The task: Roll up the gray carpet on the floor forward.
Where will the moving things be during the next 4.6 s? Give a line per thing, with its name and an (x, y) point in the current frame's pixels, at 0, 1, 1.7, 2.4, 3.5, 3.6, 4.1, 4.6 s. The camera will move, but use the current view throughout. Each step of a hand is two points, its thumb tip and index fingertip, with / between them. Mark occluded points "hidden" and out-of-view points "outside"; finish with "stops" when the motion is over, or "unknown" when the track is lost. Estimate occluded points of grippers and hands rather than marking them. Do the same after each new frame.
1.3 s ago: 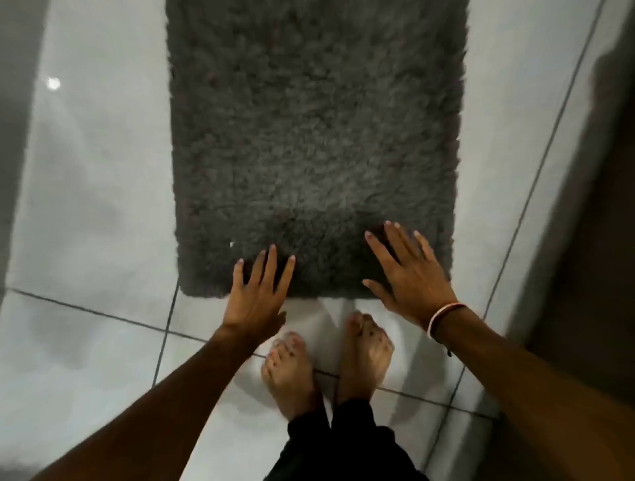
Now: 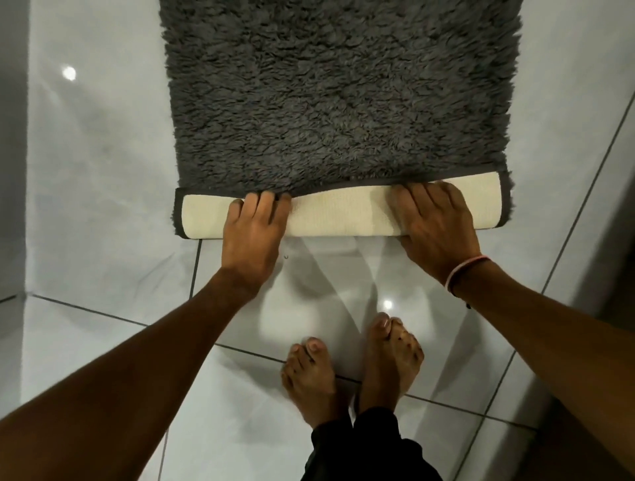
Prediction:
gray shaggy carpet with cream backing: (341, 114) (343, 114) (345, 154) (338, 161) (331, 224) (335, 258) (342, 220) (356, 140)
left hand: (266, 236)/(278, 197) (293, 279)/(263, 238) (281, 314)/(285, 277) (281, 306)/(293, 260) (289, 300)/(295, 263) (294, 334)/(301, 289) (332, 269)/(306, 186) (336, 246)/(365, 133)
right hand: (403, 226)/(403, 192) (387, 278)/(411, 251) (409, 317)/(402, 280) (419, 293)/(412, 253) (402, 301)/(388, 252) (399, 334)/(387, 281) (373, 259)/(389, 184) (451, 232)/(473, 234)

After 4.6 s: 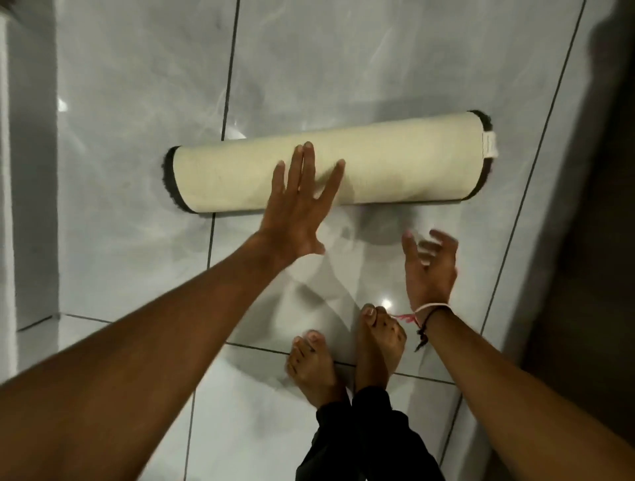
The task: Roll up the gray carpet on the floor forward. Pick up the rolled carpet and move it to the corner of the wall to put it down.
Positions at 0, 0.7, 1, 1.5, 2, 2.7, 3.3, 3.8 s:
gray shaggy carpet with cream backing: (329, 166) (323, 201) hidden hidden hidden hidden hidden hidden
left hand: (322, 249)/(336, 161) (310, 234)/(300, 175) unknown
right hand: (410, 230)/(429, 231) (471, 162)/(461, 155) unknown

